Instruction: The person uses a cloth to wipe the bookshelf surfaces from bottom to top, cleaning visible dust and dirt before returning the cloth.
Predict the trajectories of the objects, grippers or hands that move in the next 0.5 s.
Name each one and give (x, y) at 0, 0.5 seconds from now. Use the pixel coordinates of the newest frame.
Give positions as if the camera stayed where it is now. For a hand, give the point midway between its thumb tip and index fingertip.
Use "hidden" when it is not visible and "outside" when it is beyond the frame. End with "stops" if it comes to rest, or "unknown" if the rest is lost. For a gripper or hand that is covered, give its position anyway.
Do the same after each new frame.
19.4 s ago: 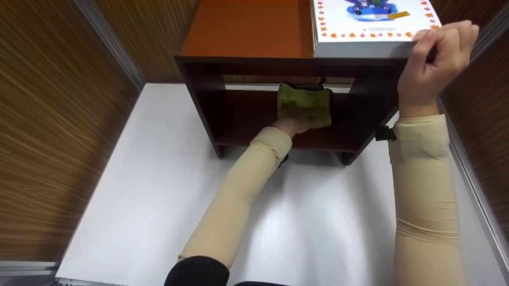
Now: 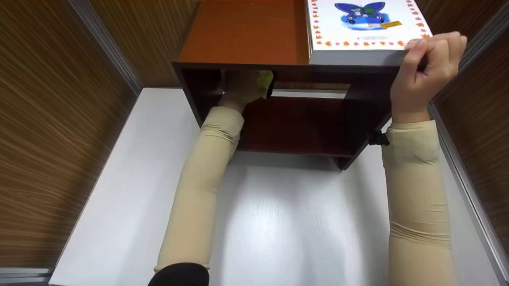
yellow-green cloth: (253, 82) (274, 81)
left hand: (266, 84) (288, 80)

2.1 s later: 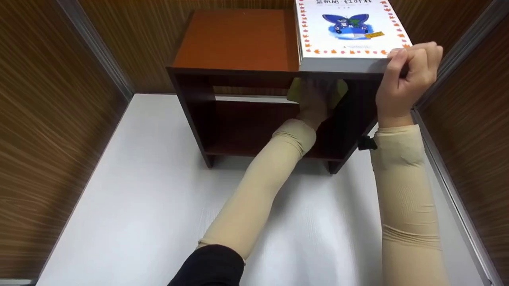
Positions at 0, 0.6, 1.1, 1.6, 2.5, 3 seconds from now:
yellow-green cloth: (318, 92) (304, 92) (271, 90) (241, 88) (237, 88) (258, 89)
left hand: (338, 92) (315, 90) (285, 87) (255, 86) (251, 85) (273, 88)

